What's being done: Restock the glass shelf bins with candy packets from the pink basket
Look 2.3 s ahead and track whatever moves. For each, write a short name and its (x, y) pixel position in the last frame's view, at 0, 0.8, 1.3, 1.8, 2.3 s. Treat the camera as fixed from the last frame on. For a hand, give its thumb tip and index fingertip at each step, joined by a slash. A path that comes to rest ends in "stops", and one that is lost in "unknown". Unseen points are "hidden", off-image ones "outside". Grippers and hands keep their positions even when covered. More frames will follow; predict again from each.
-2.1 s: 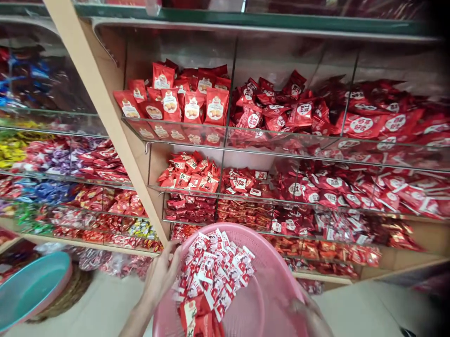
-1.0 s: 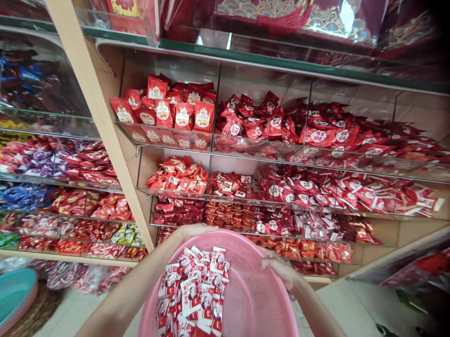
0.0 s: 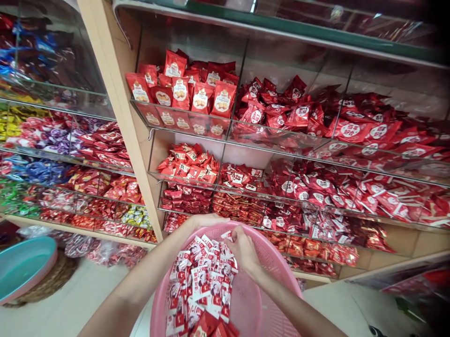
right hand: (228, 238)/(232, 238) (217, 254)/(223, 259) (208, 244)/(212, 245) (216, 253)/(219, 253) (209, 256)/(214, 256)

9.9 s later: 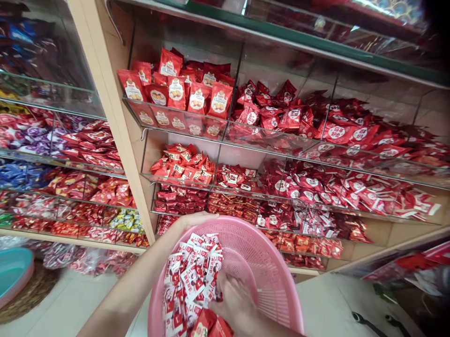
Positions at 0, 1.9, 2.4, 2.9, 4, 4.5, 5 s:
pink plastic basket: (224, 286) (221, 282) (217, 275) (224, 257) (224, 259) (221, 273) (220, 277)
small red candy packet: hidden hidden hidden hidden (340, 125) (230, 243) (231, 245)
left hand: (220, 217)/(221, 225) (215, 204)/(212, 227) (213, 210)/(217, 223) (216, 212)/(219, 220) stops
right hand: (214, 305)/(215, 280) (193, 240)/(202, 234) (257, 235)/(256, 232) (280, 243)/(277, 242) (353, 116)/(353, 114) (238, 244)/(236, 250) (240, 247)/(235, 252)

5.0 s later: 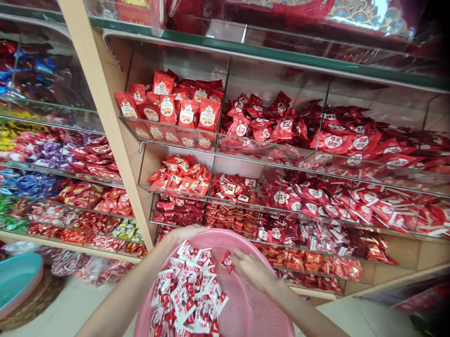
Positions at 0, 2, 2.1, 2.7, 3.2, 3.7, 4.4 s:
pink plastic basket: (213, 298) (211, 307) (210, 307) (210, 305) (210, 303) (216, 280) (216, 273)
small red candy packet: (227, 261) (230, 270) (230, 269) (229, 268) (229, 268) (226, 268) (226, 264)
right hand: (237, 263)/(232, 269) (205, 281)/(219, 275) (206, 281)/(219, 274) (204, 279)/(213, 274) (207, 280)/(213, 280) (252, 194)/(253, 195) (282, 132)/(290, 145)

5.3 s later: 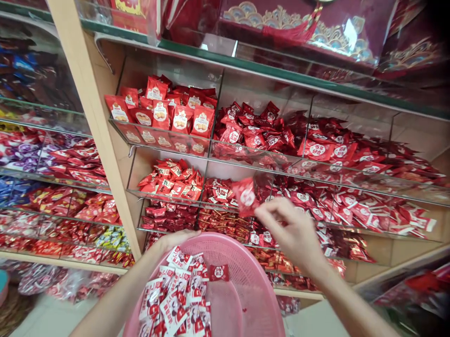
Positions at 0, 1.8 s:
pink plastic basket: (205, 300) (207, 287)
small red candy packet: (246, 197) (210, 275)
right hand: (259, 212)/(258, 219) (233, 209)/(238, 214)

